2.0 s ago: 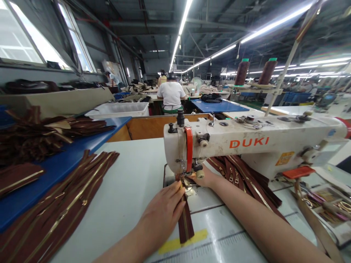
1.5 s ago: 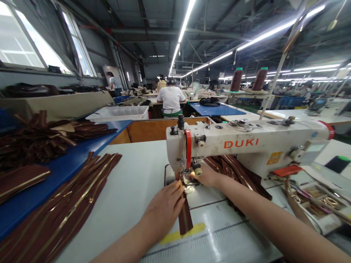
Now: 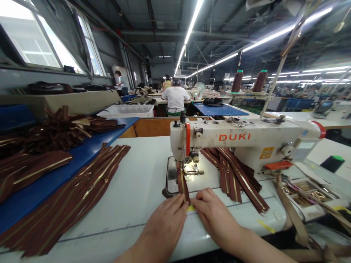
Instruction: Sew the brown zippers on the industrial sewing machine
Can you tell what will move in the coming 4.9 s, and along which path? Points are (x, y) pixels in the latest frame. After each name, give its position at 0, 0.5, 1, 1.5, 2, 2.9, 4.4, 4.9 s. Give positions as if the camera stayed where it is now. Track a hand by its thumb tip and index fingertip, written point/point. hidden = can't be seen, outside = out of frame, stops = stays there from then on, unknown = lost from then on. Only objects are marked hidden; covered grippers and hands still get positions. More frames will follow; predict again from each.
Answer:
brown zipper with gold teeth: (182, 184) (182, 184) (183, 184) (182, 181) (181, 178) (181, 173) (180, 166) (180, 167)
left hand: (183, 216)/(190, 205) (183, 215)/(190, 207) (181, 214)/(190, 203) (182, 215)/(192, 207) (183, 218)/(193, 204) (183, 203)/(189, 196) (179, 178)/(182, 173) (179, 178)/(182, 172)
right hand: (196, 208)/(190, 212) (193, 209)/(189, 211) (193, 217)/(190, 213) (194, 193)/(189, 197) (187, 187)/(188, 190) (185, 182)/(188, 185) (186, 179)/(187, 182) (188, 178)/(188, 182)

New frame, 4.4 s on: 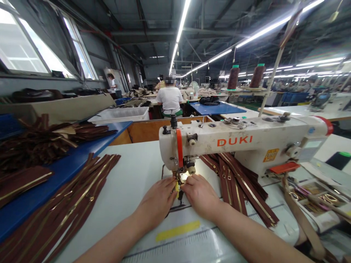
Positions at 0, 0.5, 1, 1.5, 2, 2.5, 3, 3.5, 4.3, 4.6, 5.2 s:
brown zipper with gold teeth: (176, 176) (175, 177) (163, 183) (161, 183) (114, 253) outside (94, 253) (117, 238) (115, 239) (116, 238) (121, 234)
left hand: (175, 191)/(179, 183) (174, 190)/(179, 183) (154, 232)/(164, 215) (159, 202)/(171, 202) (173, 241)/(179, 236) outside (137, 231)/(146, 220) (169, 210)/(175, 205) (167, 205)/(172, 210) (167, 205)/(172, 209) (165, 208)/(175, 207)
right hand: (183, 191)/(184, 194) (185, 190)/(186, 195) (185, 191)/(183, 196) (188, 211)/(184, 216) (174, 244)/(181, 243) (170, 215)/(178, 214) (169, 195)/(171, 200) (175, 190)/(176, 195) (184, 201)/(178, 201) (181, 198)/(178, 200) (183, 195)/(181, 199)

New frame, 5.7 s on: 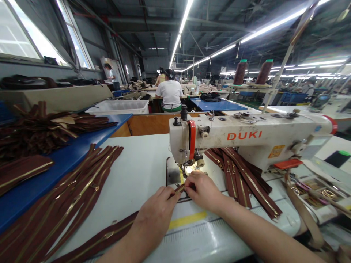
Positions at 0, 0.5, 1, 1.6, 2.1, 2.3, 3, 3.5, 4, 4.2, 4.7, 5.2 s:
brown zipper with gold teeth: (127, 224) (153, 243) (185, 231) (184, 228) (188, 223) (188, 220) (188, 217) (189, 216) (190, 218) (194, 223) (196, 227) (197, 227)
left hand: (171, 202)/(183, 195) (175, 201)/(184, 205) (177, 206)/(189, 203) (175, 204)/(189, 197) (179, 192)/(188, 184) (179, 190)/(188, 182) (179, 187)/(188, 181) (181, 186)/(189, 182) (182, 190)/(187, 182) (188, 222)/(196, 208) (198, 241)/(206, 226) (199, 244)/(208, 235)
right hand: (187, 187)/(186, 190) (187, 186)/(185, 190) (186, 184)/(185, 188) (189, 183)/(185, 182) (189, 191)/(189, 195) (189, 189)/(189, 193) (189, 189)/(188, 191) (189, 188)/(188, 191) (192, 187)/(189, 189) (200, 204)/(196, 209) (201, 216)/(195, 221) (197, 222)/(194, 221)

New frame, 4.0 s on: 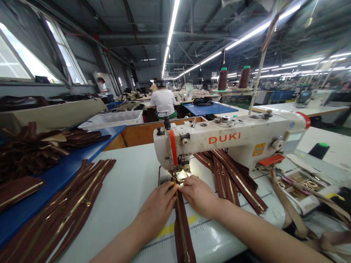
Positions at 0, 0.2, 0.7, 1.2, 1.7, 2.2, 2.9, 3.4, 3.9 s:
brown zipper with gold teeth: (182, 225) (184, 229) (186, 233) (187, 233) (185, 237) (185, 239) (186, 240) (185, 239) (182, 224)
left hand: (173, 197)/(179, 189) (177, 228)/(186, 213) (187, 246)/(196, 231) (188, 249)/(198, 239) (178, 226)/(188, 219) (178, 223)/(189, 218) (179, 224)/(188, 218) (178, 225)/(187, 215) (176, 209)/(183, 202)
right hand: (183, 193)/(181, 196) (190, 209)/(187, 215) (191, 221)/(185, 227) (188, 228)/(186, 227) (190, 232)/(186, 228) (194, 226)/(189, 226) (192, 232)/(191, 231) (192, 231)/(191, 230) (187, 211)/(188, 213)

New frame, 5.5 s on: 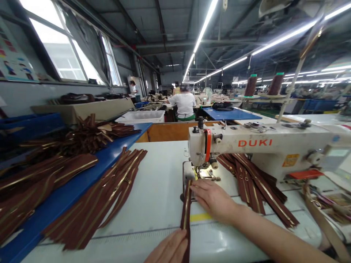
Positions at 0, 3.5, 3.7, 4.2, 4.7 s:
brown zipper with gold teeth: hidden (206, 240) (189, 214) (196, 196) (196, 194)
right hand: (196, 197)/(190, 190) (210, 241)/(201, 258) (205, 223)/(192, 240) (200, 199)/(202, 204) (201, 196)/(201, 199)

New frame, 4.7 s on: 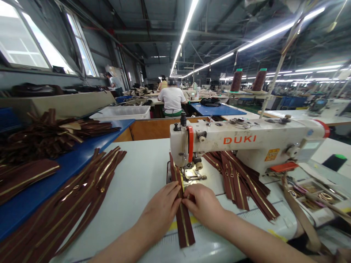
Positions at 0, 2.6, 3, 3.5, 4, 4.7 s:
brown zipper with gold teeth: (180, 199) (182, 189) (185, 194) stops
left hand: (179, 199)/(184, 190) (182, 190)/(185, 183) (185, 195)/(187, 186) stops

